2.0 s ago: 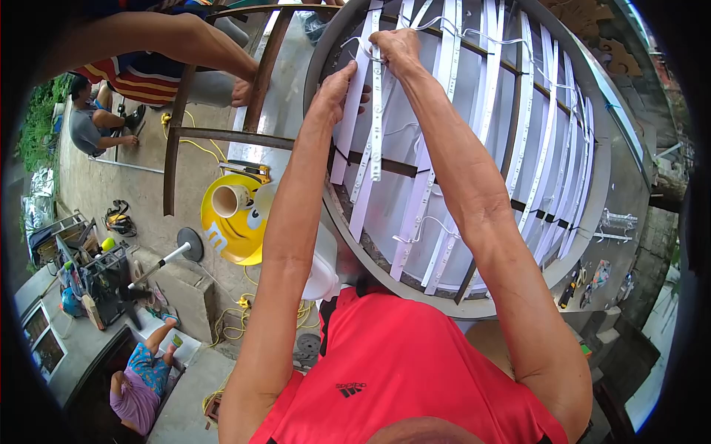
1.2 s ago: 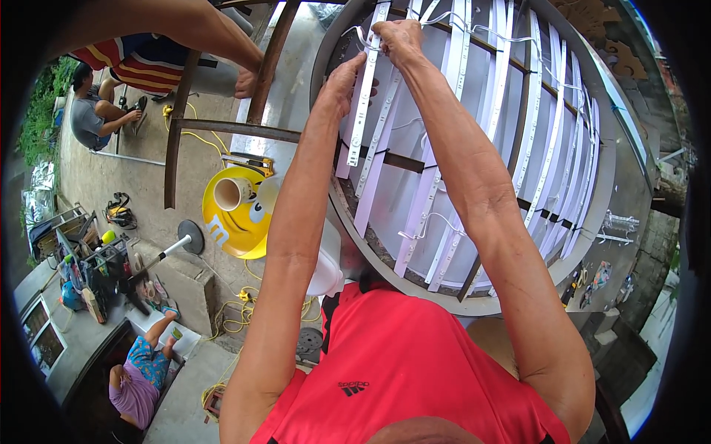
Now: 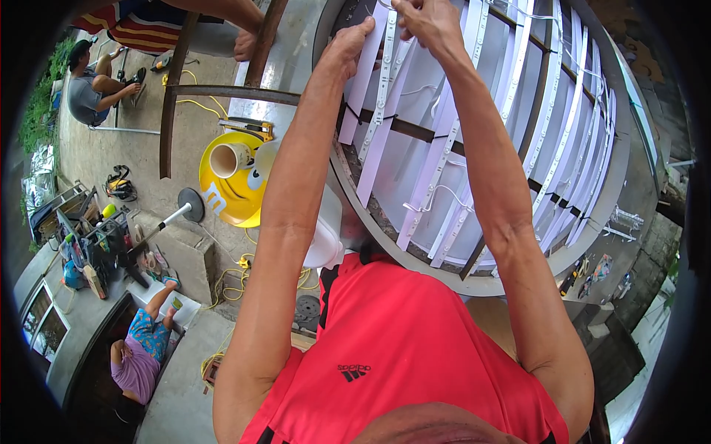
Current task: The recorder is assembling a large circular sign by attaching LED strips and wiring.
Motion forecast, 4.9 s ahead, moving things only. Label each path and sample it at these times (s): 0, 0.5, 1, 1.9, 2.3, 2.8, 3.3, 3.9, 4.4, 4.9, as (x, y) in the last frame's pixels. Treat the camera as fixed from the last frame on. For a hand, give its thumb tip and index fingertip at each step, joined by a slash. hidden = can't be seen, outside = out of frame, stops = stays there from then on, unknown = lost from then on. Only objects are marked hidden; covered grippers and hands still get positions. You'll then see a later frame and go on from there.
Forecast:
short white LED strip: (388, 55) (383, 60) (374, 45) (374, 37) (379, 37) (370, 43) (382, 43) (373, 46) (364, 50) (360, 55)
left hand: (371, 18)/(381, 31) (372, 16)/(382, 29) (374, 17)/(385, 30) (372, 15)/(386, 30) (380, 15)/(391, 31) (379, 25)/(382, 37) (393, 24)/(396, 36) (383, 26)/(384, 38) (377, 36)/(375, 47) (374, 38)/(375, 47)
right hand: (396, 4)/(405, 17) (372, 89)/(377, 86) (364, 85)/(371, 81) (365, 79)/(373, 86) (367, 79)/(374, 87) outside outside outside outside outside

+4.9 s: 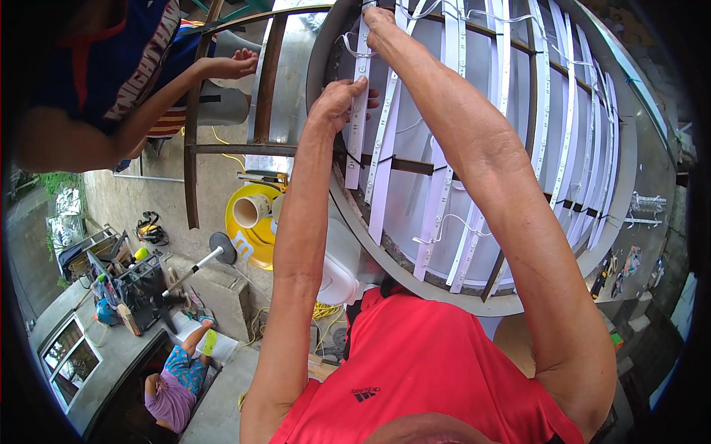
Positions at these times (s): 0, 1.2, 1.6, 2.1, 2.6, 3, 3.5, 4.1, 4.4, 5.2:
short white LED strip: (360, 94) (356, 86) (357, 87) (364, 85) (368, 86) (368, 84) (368, 81) (366, 82) (364, 84) (359, 86)
left hand: (366, 78)/(370, 85) (361, 74)/(366, 81) (361, 72)/(366, 78) (370, 67)/(376, 75) (375, 68)/(378, 74) (375, 65)/(378, 69) (375, 63)/(378, 68) (374, 65)/(378, 69) (371, 66)/(376, 71) (367, 66)/(371, 72)
right hand: (356, 21)/(354, 17) (437, 86)/(439, 76) (416, 111)/(413, 99) (428, 128)/(422, 118) (493, 168)/(489, 157) (558, 242)/(562, 228) (573, 285)/(580, 283) (571, 283)/(569, 275) stops

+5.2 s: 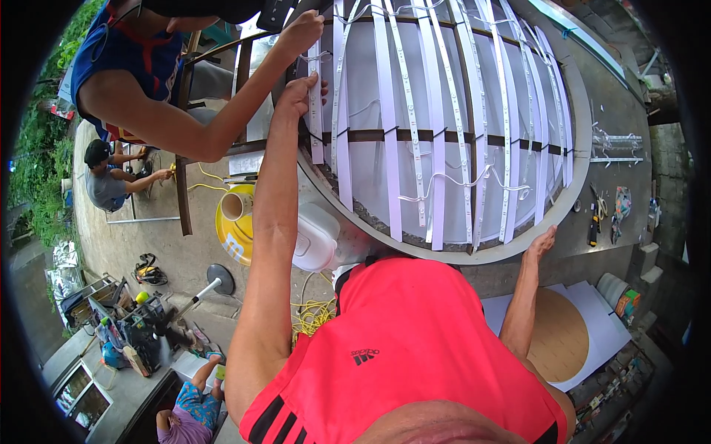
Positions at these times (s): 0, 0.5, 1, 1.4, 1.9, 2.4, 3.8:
short white LED strip: (314, 91) (317, 89) (318, 89) (317, 87) (315, 89) (316, 89) (329, 84)
left hand: (317, 73)/(322, 78) (318, 72)/(323, 77) (320, 73)/(324, 79) (319, 72)/(325, 79) (317, 74)/(323, 80) (319, 74)/(326, 80) (334, 66)/(339, 73)

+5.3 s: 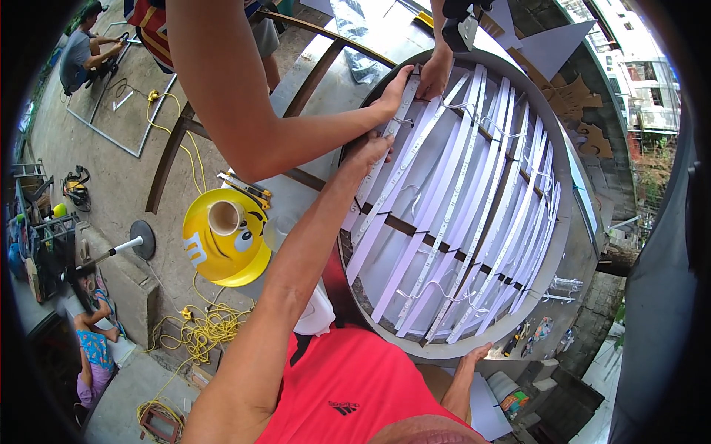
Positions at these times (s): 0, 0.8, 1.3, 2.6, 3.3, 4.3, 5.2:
short white LED strip: (387, 142) (379, 149) (379, 148) (376, 146) (374, 146) (370, 142) (364, 137)
left hand: (394, 136)/(389, 142) (386, 141)/(382, 138) (387, 141)/(382, 141) (386, 139)/(382, 145) (385, 137)/(382, 143) (380, 133)/(376, 140) (375, 129)/(370, 136)

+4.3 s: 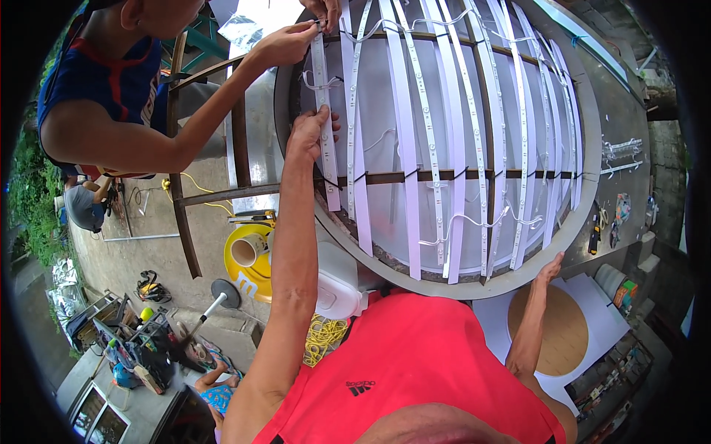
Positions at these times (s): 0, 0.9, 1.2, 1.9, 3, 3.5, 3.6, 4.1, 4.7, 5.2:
short white LED strip: (324, 120) (316, 119) (316, 119) (316, 120) (311, 119) (317, 120) (316, 117) (302, 115) (284, 100) (299, 106)

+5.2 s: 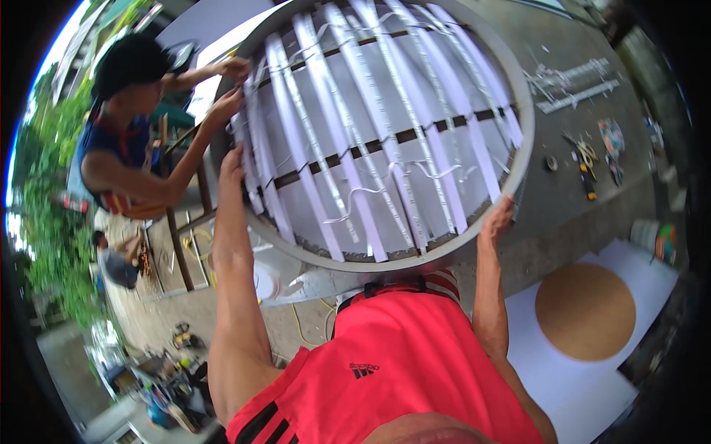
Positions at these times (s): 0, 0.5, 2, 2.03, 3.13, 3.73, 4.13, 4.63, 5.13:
right hand: (510, 195)/(507, 196) (516, 191)/(516, 189) (528, 193)/(529, 197) (528, 193)/(529, 198) (528, 190)/(527, 193) stops

